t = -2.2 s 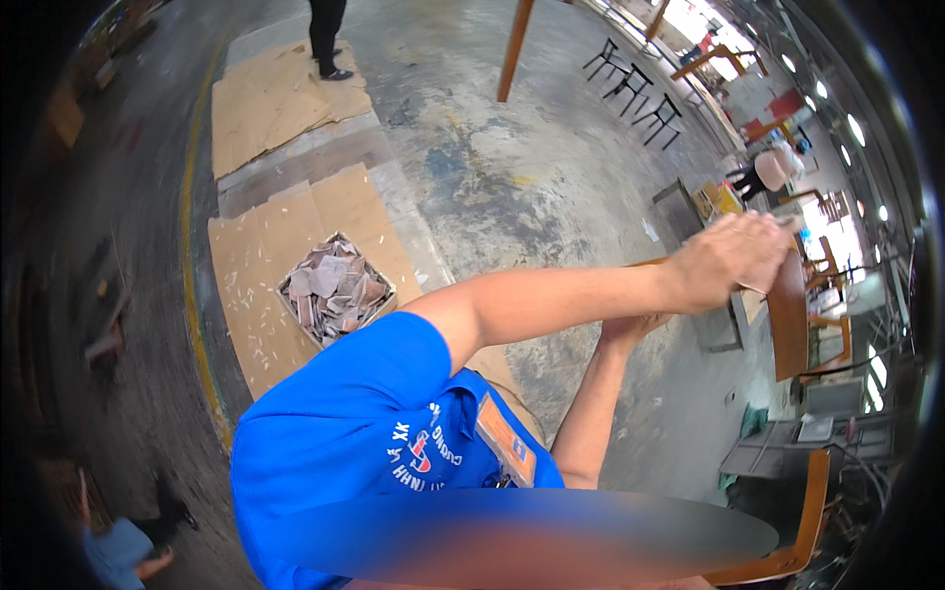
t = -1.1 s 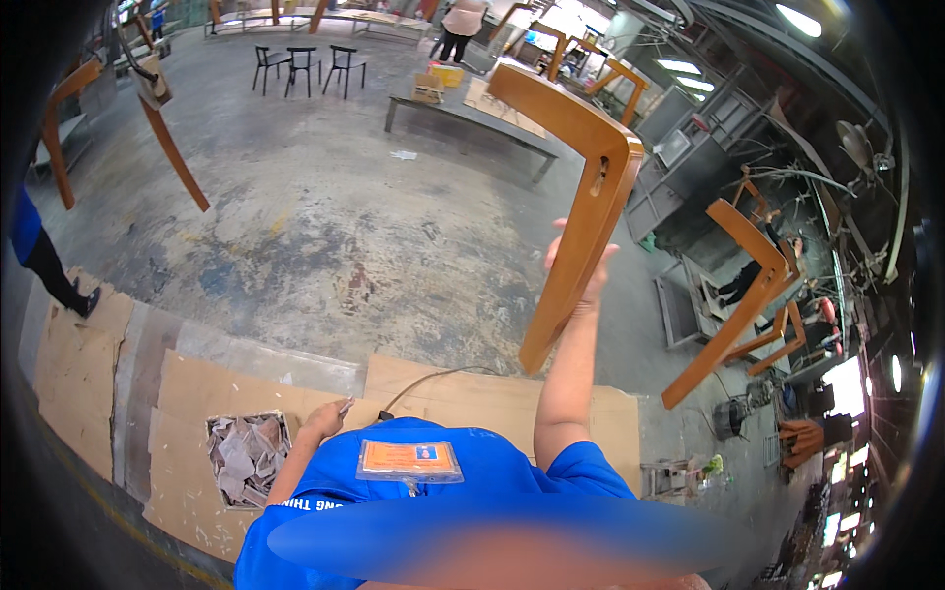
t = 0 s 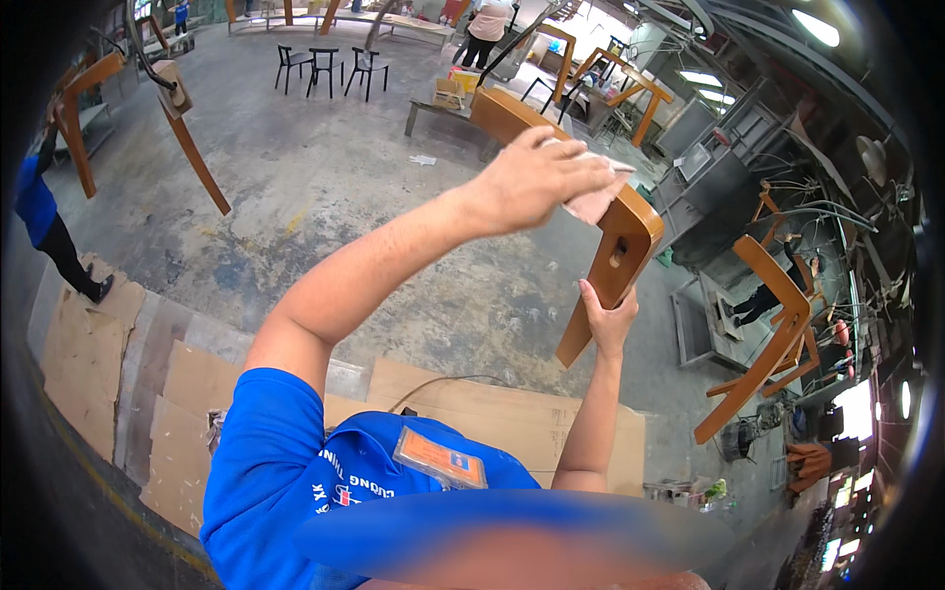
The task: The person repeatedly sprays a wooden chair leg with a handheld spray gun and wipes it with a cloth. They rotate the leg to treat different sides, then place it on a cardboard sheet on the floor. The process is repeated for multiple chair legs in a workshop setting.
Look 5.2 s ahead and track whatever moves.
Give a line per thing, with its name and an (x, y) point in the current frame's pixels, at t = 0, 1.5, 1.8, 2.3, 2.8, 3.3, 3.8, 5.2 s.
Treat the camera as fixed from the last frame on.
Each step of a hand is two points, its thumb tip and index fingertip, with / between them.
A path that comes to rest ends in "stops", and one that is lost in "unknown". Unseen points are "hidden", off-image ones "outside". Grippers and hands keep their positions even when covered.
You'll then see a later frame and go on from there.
L-shaped wooden chair leg: (617, 258) (483, 197) (476, 219) (533, 210) (549, 213) (551, 229) (551, 229) (644, 273)
folded sanding cloth: (596, 192) (361, 354) (354, 373) (301, 370) (358, 356) (407, 345) (445, 365) (616, 329)
left hand: (536, 157)/(596, 156) (365, 350)/(365, 353) (346, 355)/(350, 348) (292, 361)/(297, 360) (354, 352)/(359, 358) (410, 344)/(408, 340) (367, 367)/(378, 353) (452, 353)/(443, 336)
right hand: (583, 280)/(607, 268) (433, 344)/(457, 308) (382, 373)/(373, 338) (437, 266)/(444, 263) (466, 273)/(468, 267) (426, 348)/(416, 340) (444, 365)/(432, 340) (592, 313)/(619, 293)

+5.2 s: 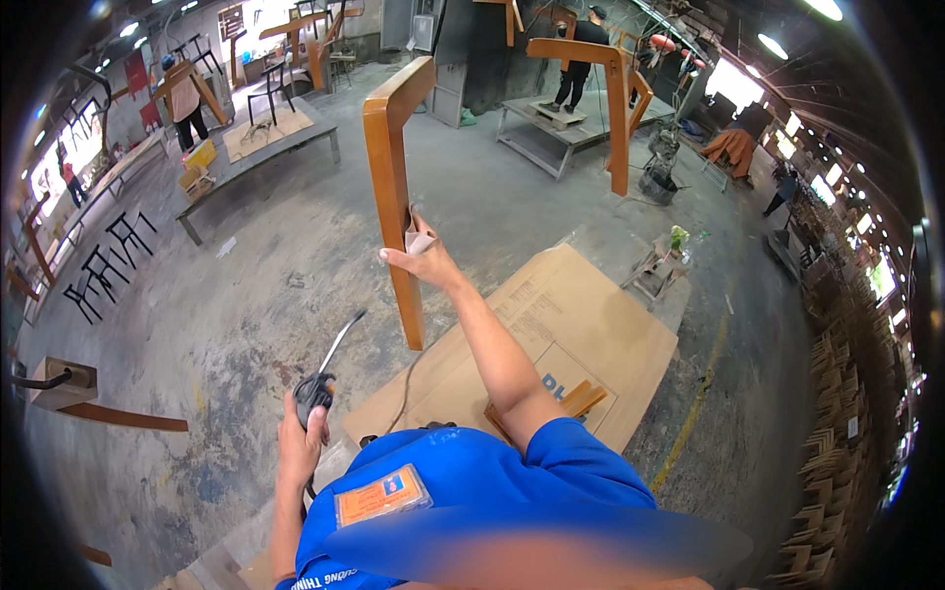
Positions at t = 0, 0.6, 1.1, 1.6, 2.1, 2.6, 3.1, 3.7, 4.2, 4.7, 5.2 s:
L-shaped wooden chair leg: (388, 177) (436, 160) (435, 157) (463, 185) stops
folded sanding cloth: (419, 240) (461, 261) (467, 268) (395, 436) (439, 433) hidden hidden hidden hidden (451, 393) (433, 388)
black air spray gun with hose: (313, 395) (309, 337) (359, 419) (373, 445) (415, 439) (464, 412) (441, 419) (414, 426) (400, 445) (429, 403) (410, 417)
left hand: (319, 404)/(307, 396) (319, 352)/(294, 346) (371, 428)/(362, 413) (384, 455)/(378, 446) outside outside (539, 565)/(533, 569) (479, 569)/(477, 578) (408, 551)/(412, 567) (393, 570)/(406, 567) (419, 450)/(397, 420)
right hand: (381, 255)/(395, 210) (430, 269)/(439, 245) (439, 280)/(445, 262) (377, 455)/(371, 439) (414, 443)/(419, 428) (456, 421)/(460, 408) (452, 428)/(456, 413) (419, 432)/(423, 416) (416, 425)/(422, 408) (431, 411)/(436, 396) (415, 421)/(412, 401)

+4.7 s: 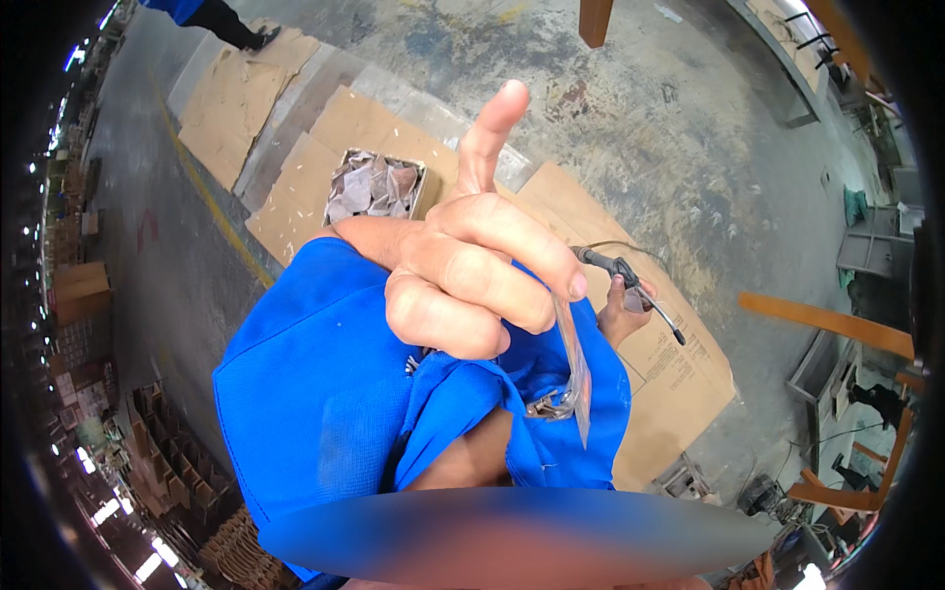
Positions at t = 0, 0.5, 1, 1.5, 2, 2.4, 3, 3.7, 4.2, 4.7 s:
L-shaped wooden chair leg: (595, 18) (595, 18) (595, 18) (595, 18) outside outside outside outside outside (745, 50)
folded sanding cloth: (636, 299) (662, 291) (701, 219) (710, 19) (680, 13) (680, 32) (685, 46) outside (660, 24) (741, 151)
black air spray gun with hose: (623, 273) (625, 262) (640, 189) (570, 111) (509, 99) outside (474, 47) (449, 74) (429, 62) (439, 85)
left hand: (481, 329)/(477, 336) (581, 272)/(611, 242) (600, 186)/(588, 218) (525, 103)/(534, 137) (478, 92)/(537, 98) outside (465, 47)/(463, 54) (440, 71)/(453, 85) (421, 58)/(438, 73) (428, 76)/(450, 102)
right hand: (614, 276)/(631, 281) (621, 269)/(644, 263) (658, 206)/(671, 184) outside outside outside/(690, 2) (667, 6)/(687, 23) outside outside (701, 144)/(726, 92)

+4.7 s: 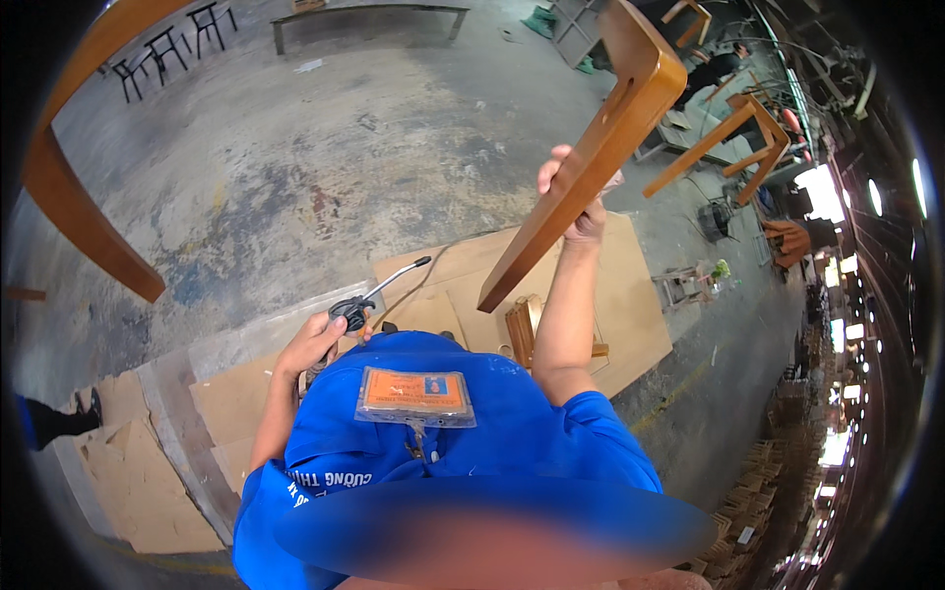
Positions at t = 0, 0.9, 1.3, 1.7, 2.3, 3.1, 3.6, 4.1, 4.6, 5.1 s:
L-shaped wooden chair leg: (605, 147) (660, 201) (666, 177) (674, 164) (673, 160) (669, 152) (661, 157) stops
L-shaped wooden chair leg: (74, 206) (74, 206) (74, 206) (74, 206) (74, 206) (74, 206) (74, 206) (128, 206) (85, 218) (105, 189)
folded sanding cloth: (608, 183) (674, 220) (668, 196) (669, 187) (642, 172) (597, 159) (484, 194) outside outside outside
black air spray gun with hose: (350, 313) (442, 75) (483, 161) (471, 222) (543, 174) (472, 289) (310, 323) (174, 352) (145, 277) (209, 402)
left hand: (344, 316)/(364, 315) (431, 56)/(431, 89) (489, 146)/(471, 175) (484, 219)/(470, 236) (556, 176)/(531, 181) (488, 297)/(477, 300) (319, 317)/(335, 314) (180, 337)/(195, 332) (158, 263)/(172, 276) (205, 395)/(224, 377)
right hand: (599, 204)/(559, 147) (642, 214)/(631, 175) (643, 196)/(623, 159) (647, 189)/(630, 156) (618, 155)/(621, 134) (575, 142)/(586, 133) (462, 180)/(455, 167) outside outside outside

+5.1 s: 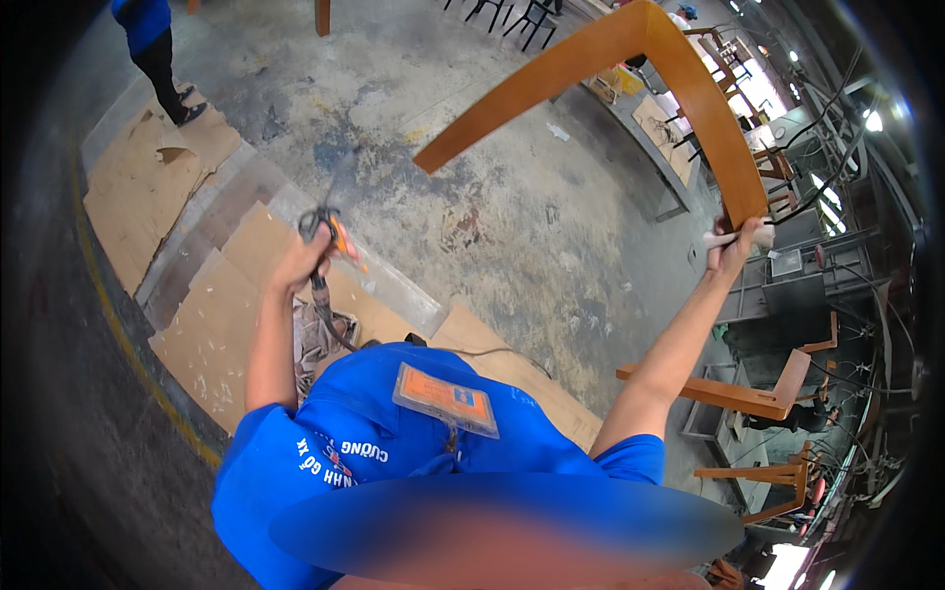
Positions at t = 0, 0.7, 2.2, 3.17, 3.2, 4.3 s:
L-shaped wooden chair leg: (546, 77) (643, 176) (705, 292) (707, 306) (707, 309) (638, 198)
folded sanding cloth: (746, 236) (643, 216) (711, 313) hidden hidden (585, 295)
black air spray gun with hose: (319, 229) (414, 212) (554, 194) (305, 311) (305, 312) hidden
left hand: (329, 222)/(345, 233) (435, 223)/(425, 219) (569, 204)/(549, 214) (319, 330)/(321, 323) (316, 333)/(320, 325) (608, 288)/(613, 242)
right hand: (756, 217)/(749, 202) (621, 206)/(624, 184) (696, 318)/(692, 271) (698, 342)/(692, 291) (698, 344)/(691, 293) (565, 283)/(575, 270)

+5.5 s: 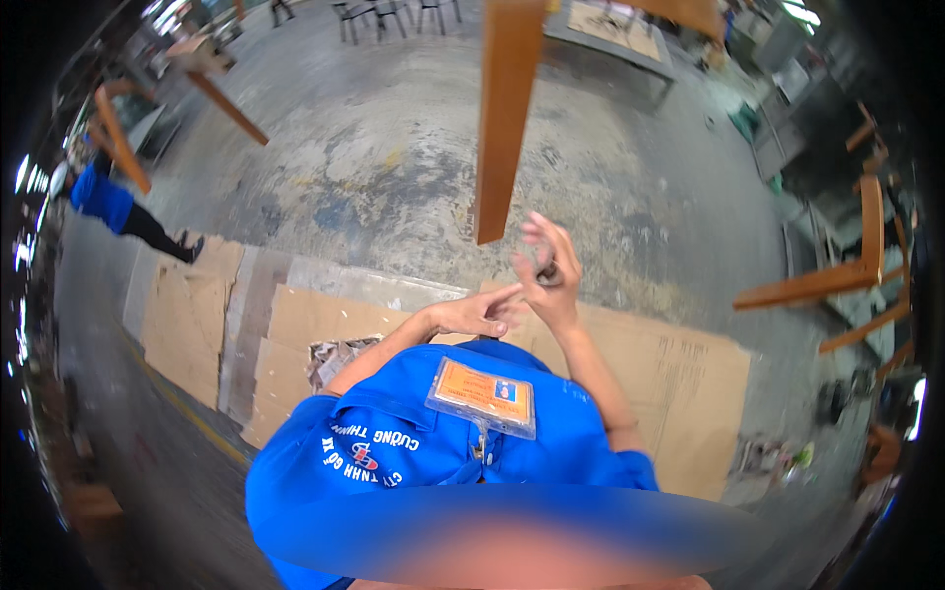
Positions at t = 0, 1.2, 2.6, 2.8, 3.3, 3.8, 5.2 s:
folded sanding cloth: (546, 271) hidden (533, 314) (533, 317) (523, 324) (530, 325) (488, 324)
left hand: (512, 324)/(525, 308) (287, 278)/(329, 184) (525, 322)/(526, 310) (526, 326)/(528, 315) (520, 329)/(520, 320) (523, 328)/(526, 321) (480, 328)/(482, 319)
right hand: (513, 256)/(532, 219) (267, 283)/(265, 235) outside outside outside outside (504, 469)/(495, 445)

